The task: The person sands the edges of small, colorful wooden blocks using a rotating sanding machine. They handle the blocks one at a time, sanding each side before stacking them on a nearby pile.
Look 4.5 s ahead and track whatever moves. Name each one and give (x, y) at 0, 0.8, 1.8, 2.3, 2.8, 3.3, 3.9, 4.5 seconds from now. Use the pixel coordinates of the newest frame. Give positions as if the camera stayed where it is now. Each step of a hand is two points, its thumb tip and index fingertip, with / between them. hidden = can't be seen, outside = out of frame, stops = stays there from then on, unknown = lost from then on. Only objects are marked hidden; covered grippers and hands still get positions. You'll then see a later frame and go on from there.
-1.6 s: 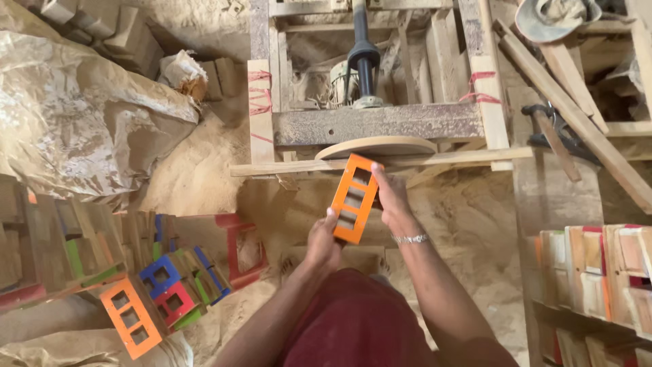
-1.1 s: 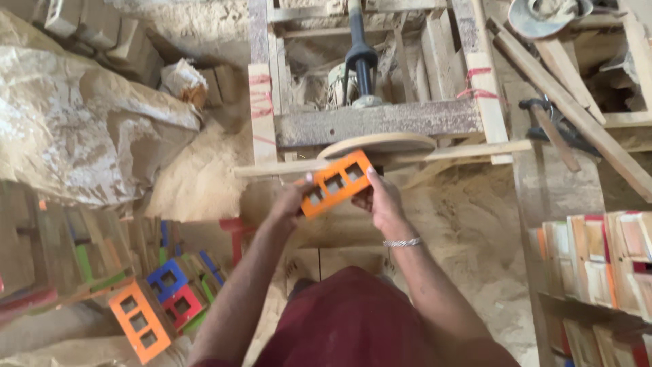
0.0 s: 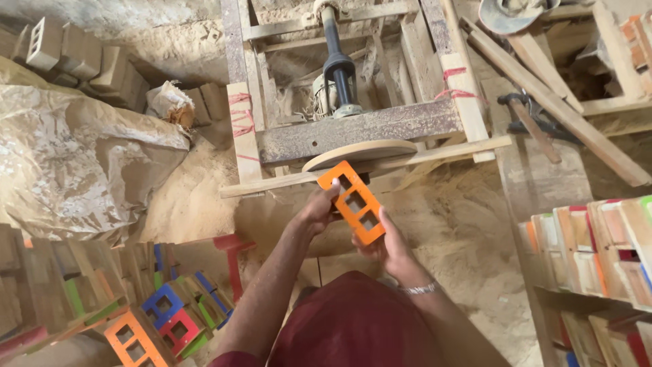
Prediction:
orange-topped wooden block with three holes: (354, 202) (339, 212) outside outside outside hidden hidden hidden
orange-topped wooden block with three holes: (137, 345) (137, 345) (137, 345) (137, 345) (137, 345) (137, 345) outside (364, 360)
left hand: (336, 184)/(346, 186) (317, 221)/(335, 220) outside outside (492, 325)/(489, 317) (313, 272)/(309, 270) (170, 349)/(161, 363) (365, 313)/(370, 302)
right hand: (384, 214)/(366, 220) (356, 173)/(353, 191) outside outside outside (453, 301)/(470, 279) (403, 280)/(405, 269) (395, 301)/(393, 279)

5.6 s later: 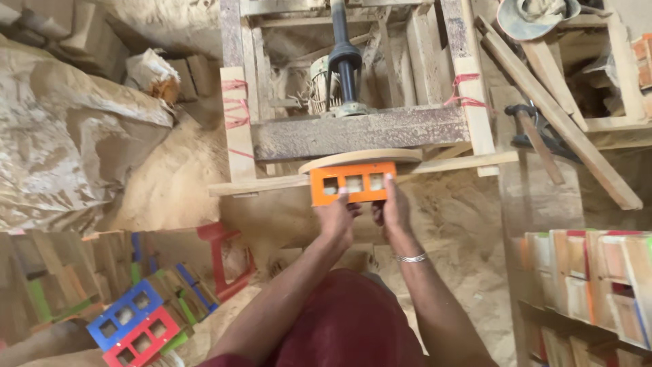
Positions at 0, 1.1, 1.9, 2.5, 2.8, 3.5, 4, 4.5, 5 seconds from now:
orange-topped wooden block with three holes: (354, 183) (340, 222) (384, 197) (322, 198) (319, 191) (427, 181) (358, 229) (362, 211) (410, 223)
left hand: (345, 190)/(343, 187) (327, 203)/(339, 208) (379, 181)/(382, 198) (314, 200)/(311, 189) (312, 194)/(311, 184) (412, 188)/(416, 189) (348, 208)/(355, 208) (350, 195)/(351, 204) (405, 207)/(399, 202)
right hand: (392, 177)/(380, 195) (352, 198)/(342, 207) (400, 175)/(386, 183) (371, 200)/(356, 212) (360, 186)/(347, 202) (470, 182)/(451, 185) (370, 206)/(368, 209) (372, 195)/(359, 208) (419, 204)/(409, 206)

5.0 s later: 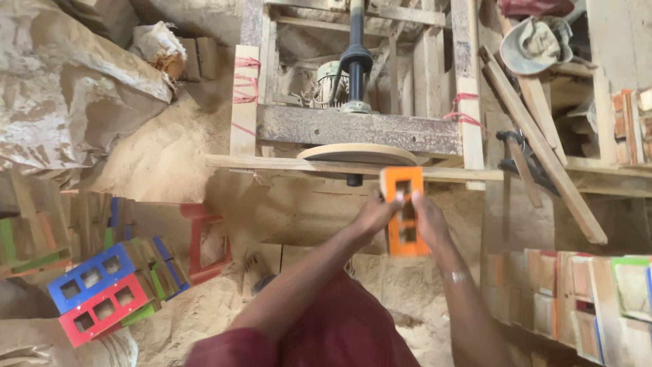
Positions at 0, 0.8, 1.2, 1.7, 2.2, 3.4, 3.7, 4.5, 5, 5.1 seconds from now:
orange-topped wooden block with three holes: (405, 211) (363, 190) (343, 228) (340, 201) (326, 198) (347, 225) (352, 202) (347, 195) (452, 285) (459, 287)
left hand: (400, 197)/(395, 193) (346, 169)/(357, 170) (352, 204)/(352, 200) (314, 212)/(332, 212) (298, 197)/(304, 192) (355, 197)/(355, 195) (334, 211)/(347, 216) (324, 195)/(321, 181) (413, 305)/(427, 305) (420, 303)/(437, 308)
right hand: (414, 195)/(404, 198) (400, 197)/(380, 199) (374, 215)/(364, 213) (368, 170)/(360, 184) (367, 200)/(356, 206) (375, 206)/(361, 204) (377, 174)/(365, 180) (384, 189)/(366, 188) (510, 328)/(482, 286) (520, 335)/(488, 290)

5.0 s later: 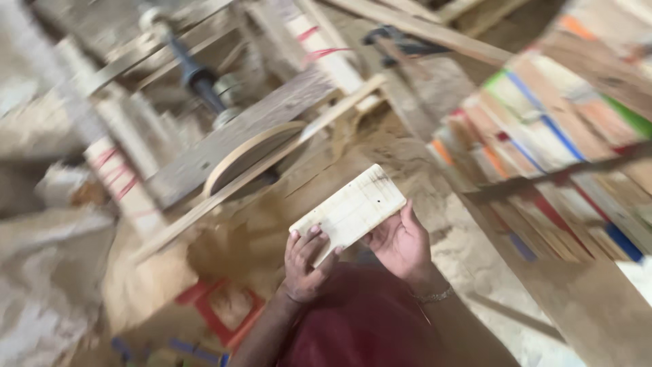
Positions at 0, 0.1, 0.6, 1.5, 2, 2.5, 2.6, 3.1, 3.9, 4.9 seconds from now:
orange-topped wooden block with three holes: (348, 214) (353, 211) (268, 199) (292, 142) outside outside outside hidden hidden hidden
red-topped wooden block with three holes: outside outside outside outside outside outside outside outside outside (260, 204)
left hand: (337, 254)/(338, 247) (340, 248)/(343, 244) (260, 222)/(263, 217) (294, 151)/(290, 145) (414, 229)/(437, 242) (385, 211)/(393, 220) (379, 206)/(384, 217) (249, 316)/(252, 319) outside (258, 221)/(260, 222)
right hand: (410, 202)/(373, 192) (420, 200)/(377, 191) (308, 176)/(288, 183) (314, 125)/(303, 131) outside outside outside (399, 253)/(398, 236) (355, 237)/(357, 231) (300, 181)/(292, 189)

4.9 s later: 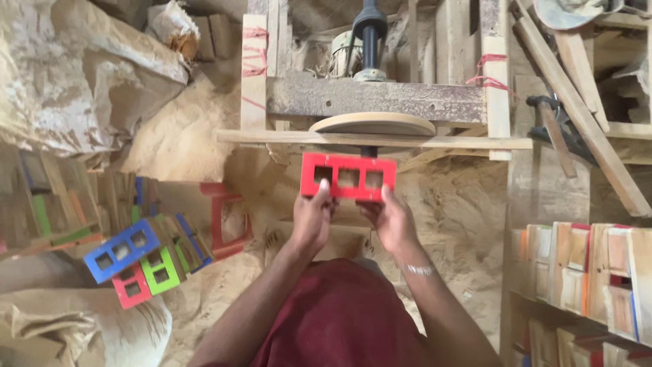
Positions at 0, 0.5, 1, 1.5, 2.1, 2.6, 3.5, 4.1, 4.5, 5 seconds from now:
red-topped wooden block with three holes: (348, 177) (334, 153) (410, 148) (366, 201) (363, 176) (407, 173) (332, 148) (418, 141) (381, 202) (352, 168)
left hand: (324, 182)/(324, 184) (314, 159)/(317, 159) (395, 152)/(392, 160) (356, 192)/(361, 183) (354, 168)/(358, 177) (404, 164)/(404, 176) (321, 160)/(316, 152) (411, 149)/(403, 153) (373, 206)/(377, 192) (344, 156)/(345, 167)
right hand: (388, 188)/(373, 185) (372, 149)/(348, 164) (449, 145)/(422, 160) (386, 173)/(387, 168) (378, 159)/(365, 167) (416, 159)/(405, 171) (373, 148)/(361, 169) (458, 140)/(439, 152) (399, 182)/(407, 182) (368, 151)/(353, 163)

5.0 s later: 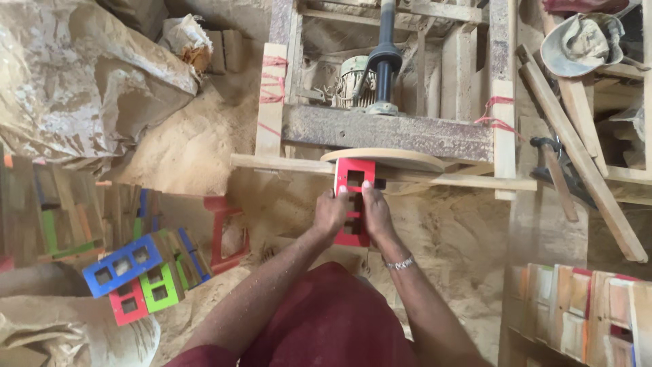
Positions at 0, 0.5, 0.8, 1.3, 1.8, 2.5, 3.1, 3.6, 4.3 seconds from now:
red-topped wooden block with three holes: (354, 202) (413, 203) (400, 251) (389, 194) (366, 224) (351, 215) (361, 236) (387, 197) (358, 238)
left hand: (344, 187)/(345, 196) (408, 187)/(405, 195) (384, 234)/(389, 226) (362, 184)/(373, 181) (364, 193)/(371, 196) (330, 230)/(341, 231) (329, 235)/(328, 220) (360, 186)/(377, 184) (359, 221)/(362, 215)
right hand: (370, 184)/(353, 194) (432, 187)/(416, 194) (413, 230)/(409, 234) (423, 192)/(406, 191) (404, 236)/(384, 231) (376, 185)/(368, 198) (396, 241)/(383, 233) (417, 191)/(409, 191) (388, 210)/(373, 205)

